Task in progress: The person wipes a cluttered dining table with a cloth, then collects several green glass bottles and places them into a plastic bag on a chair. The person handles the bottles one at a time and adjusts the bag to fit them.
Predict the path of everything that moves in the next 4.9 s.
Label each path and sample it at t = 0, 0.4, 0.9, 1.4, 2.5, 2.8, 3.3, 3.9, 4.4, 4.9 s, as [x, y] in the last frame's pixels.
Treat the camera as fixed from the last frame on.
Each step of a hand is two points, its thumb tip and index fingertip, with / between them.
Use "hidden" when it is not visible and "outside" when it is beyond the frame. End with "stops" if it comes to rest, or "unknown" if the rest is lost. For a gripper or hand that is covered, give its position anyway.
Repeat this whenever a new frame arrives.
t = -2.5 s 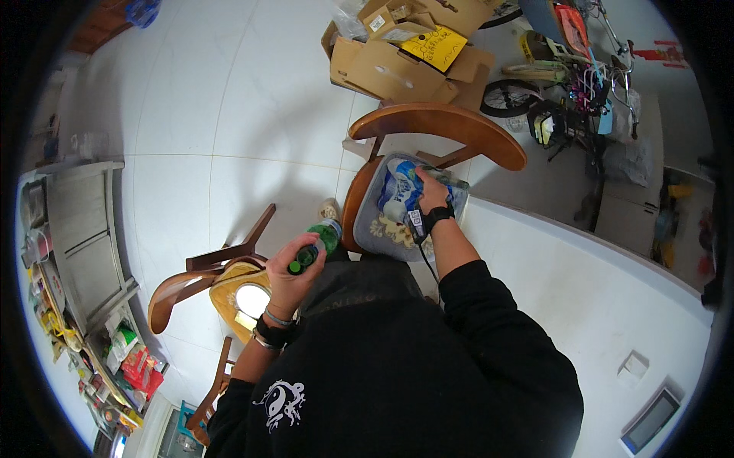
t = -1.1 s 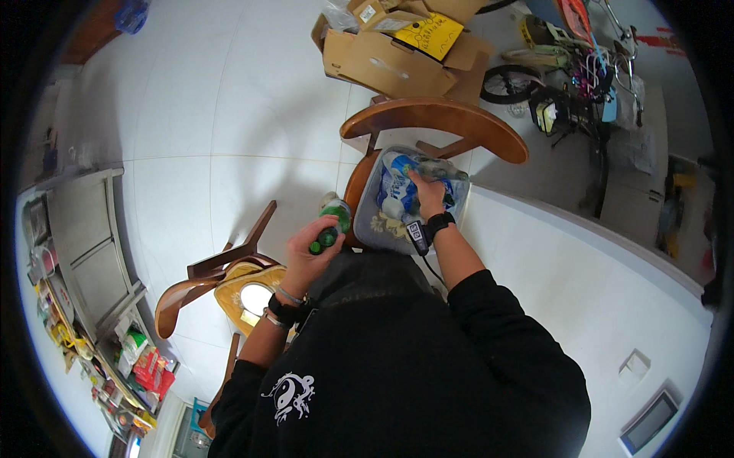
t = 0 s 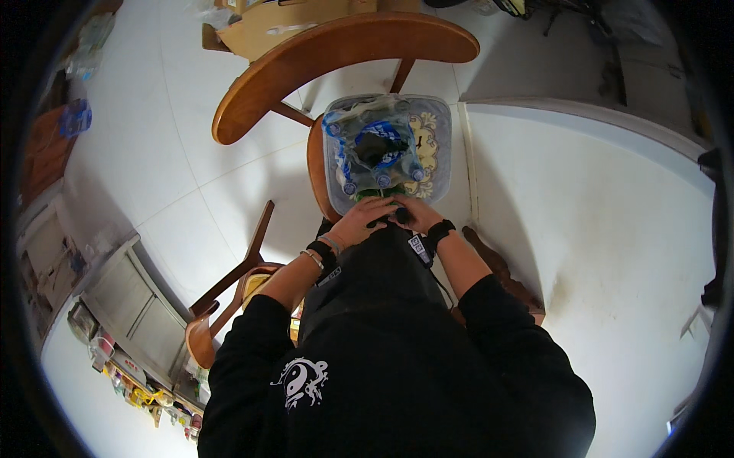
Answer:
clear and blue plastic bottle wrap: [372, 145] [372, 145] [371, 140] [371, 138] [372, 138] [371, 137] [369, 136] [367, 135] stops
left hand: [386, 230]/[399, 206] [381, 227]/[380, 194] [366, 197]/[372, 170] [383, 191]/[376, 178] [384, 187]/[382, 184] [382, 184]/[382, 185] [377, 185]/[378, 184] [388, 170]/[381, 157] [379, 166]/[380, 160] [398, 194]/[395, 191]
right hand: [392, 201]/[387, 197] [414, 188]/[417, 194] [393, 187]/[383, 163] [396, 192]/[392, 171] [413, 173]/[408, 168] [415, 172]/[411, 167] [405, 177]/[399, 164] [402, 175]/[397, 171] [401, 182]/[395, 160] [383, 177]/[380, 143]

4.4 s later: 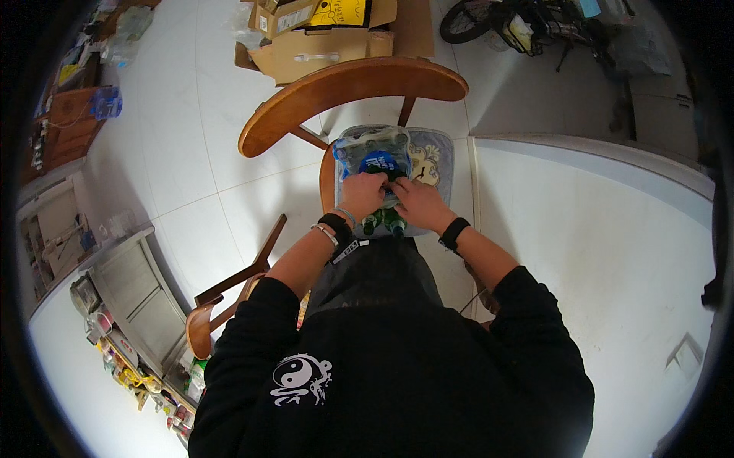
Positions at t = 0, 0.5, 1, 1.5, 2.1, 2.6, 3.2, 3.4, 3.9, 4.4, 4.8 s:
green glass beer bottle: hidden [382, 190] [484, 223] [495, 326] [498, 392] [490, 388] [498, 396] stops
left hand: [380, 191]/[382, 185] [387, 214]/[386, 212] [323, 193]/[324, 160] [287, 199]/[294, 184] [242, 175]/[247, 163] [312, 196]/[315, 184] [415, 201]/[395, 181] [417, 199]/[399, 178] [391, 192]/[391, 183] [340, 155]/[339, 140] [338, 152]/[339, 146]
right hand: [399, 207]/[395, 187] [379, 200]/[378, 170] [481, 248]/[500, 220] [489, 334]/[507, 331] [506, 397]/[503, 403] [503, 398]/[497, 397] [494, 370]/[497, 366] [467, 306]/[469, 301] [410, 202]/[410, 200] [371, 176]/[370, 172] [342, 153]/[348, 164]

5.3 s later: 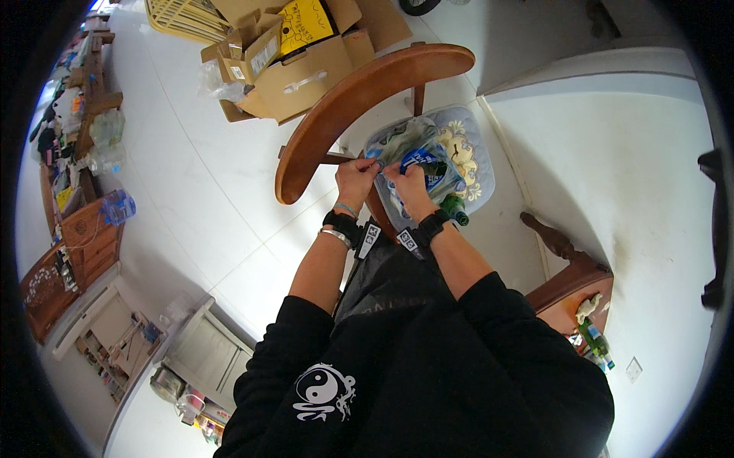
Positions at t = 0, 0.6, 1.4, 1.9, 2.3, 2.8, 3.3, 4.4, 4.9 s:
clear and blue plastic bottle wrap: [412, 160] [416, 163] [406, 151] [406, 163] [410, 169] stops
left hand: [376, 166]/[371, 161] [379, 164]/[378, 157] [396, 172]/[364, 156] [392, 177]/[368, 159] [388, 170]/[367, 156] [390, 174]/[371, 164] [391, 179]/[377, 167] [374, 178]/[376, 172] [386, 175]/[377, 156]
right hand: [384, 169]/[384, 172] [388, 180]/[381, 170] [413, 178]/[407, 161] [389, 164]/[373, 154] [385, 162]/[372, 154] [389, 170]/[377, 166] [393, 166]/[392, 164] [393, 159]/[387, 158] [396, 155]/[390, 152]

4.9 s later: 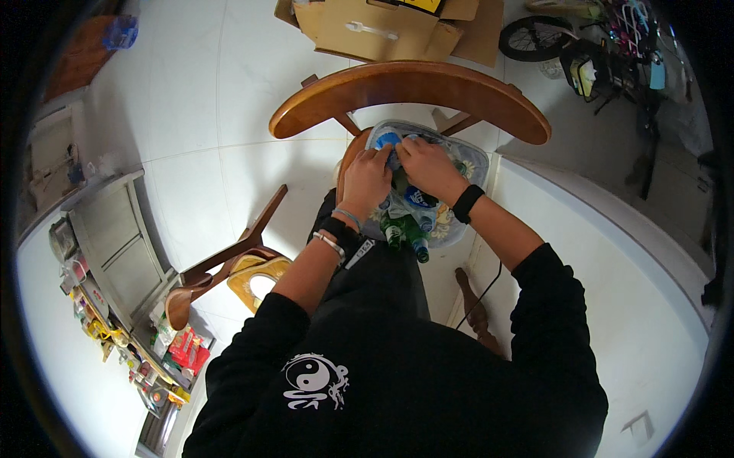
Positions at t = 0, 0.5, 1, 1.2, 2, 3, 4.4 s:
left hand: [385, 169]/[389, 146] [398, 174]/[392, 146] [391, 161]/[388, 141] [394, 158]/[391, 140] [383, 157]/[383, 154] [396, 165]/[395, 159] [386, 171]/[397, 165]

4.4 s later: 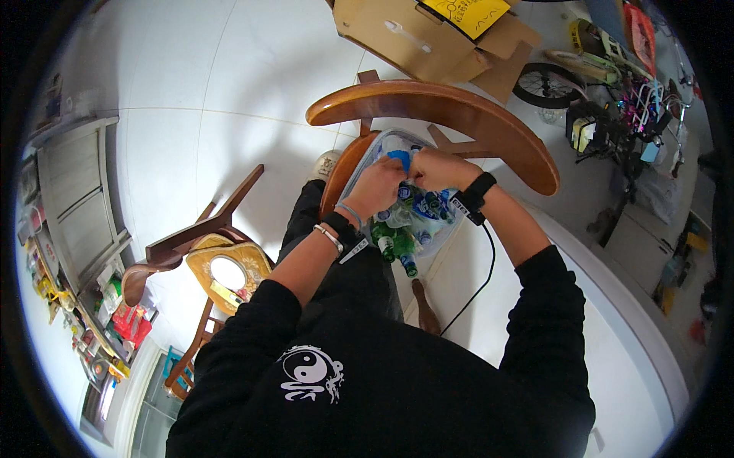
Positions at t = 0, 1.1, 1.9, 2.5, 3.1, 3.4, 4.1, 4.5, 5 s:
green glass beer bottle: hidden hidden hidden hidden [401, 187] [422, 205] [474, 390] [421, 428] [409, 412]
left hand: [393, 182]/[404, 178] [393, 183]/[406, 175] [398, 181]/[405, 171] [396, 205]/[420, 183] [387, 198]/[410, 175] [376, 193]/[399, 176] [299, 143]/[300, 144] [311, 117]/[319, 117] [425, 241]/[443, 235]
right hand: [419, 180]/[418, 180] [404, 195]/[413, 197] [392, 191]/[401, 194] [400, 204]/[415, 201] [399, 192]/[412, 192] [428, 223]/[439, 224] [473, 437]/[479, 440] [432, 449]/[427, 448] [414, 431]/[407, 430]

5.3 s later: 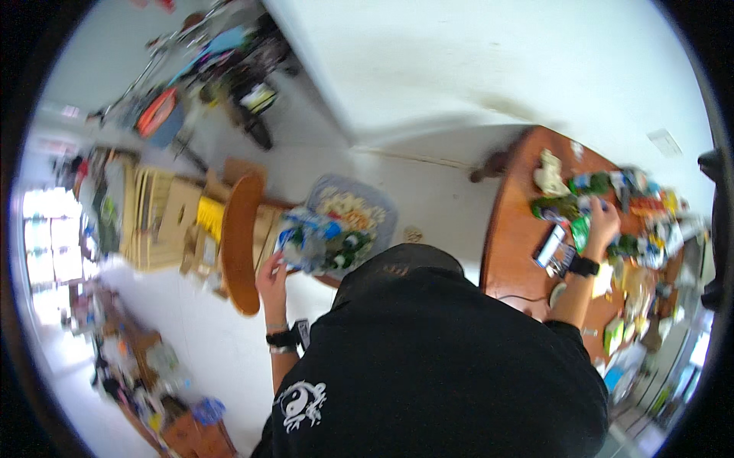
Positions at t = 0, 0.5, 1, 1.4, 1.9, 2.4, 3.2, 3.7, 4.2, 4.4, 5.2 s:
green glass beer bottle: [354, 242] [354, 242] [354, 242] [354, 242] [352, 244] [347, 211] [307, 245] [308, 249] hidden hidden hidden
left hand: [282, 265]/[277, 252] [283, 302]/[279, 290] [281, 284]/[277, 277] [296, 248]/[287, 242] [298, 260]/[293, 259] [294, 255]/[288, 257] [306, 257]/[304, 259] [303, 259]/[302, 262] [300, 258]/[294, 260] [303, 255]/[295, 255] [312, 259]/[309, 258]
right hand: [594, 197]/[598, 202] [591, 180]/[602, 178] [364, 236]/[364, 223] [347, 233]/[351, 223] [365, 251]/[359, 237] [372, 196]/[380, 188] [329, 245]/[319, 233] [309, 256]/[311, 254] [300, 252]/[300, 254] [304, 254]/[306, 255] [326, 256]/[337, 251]

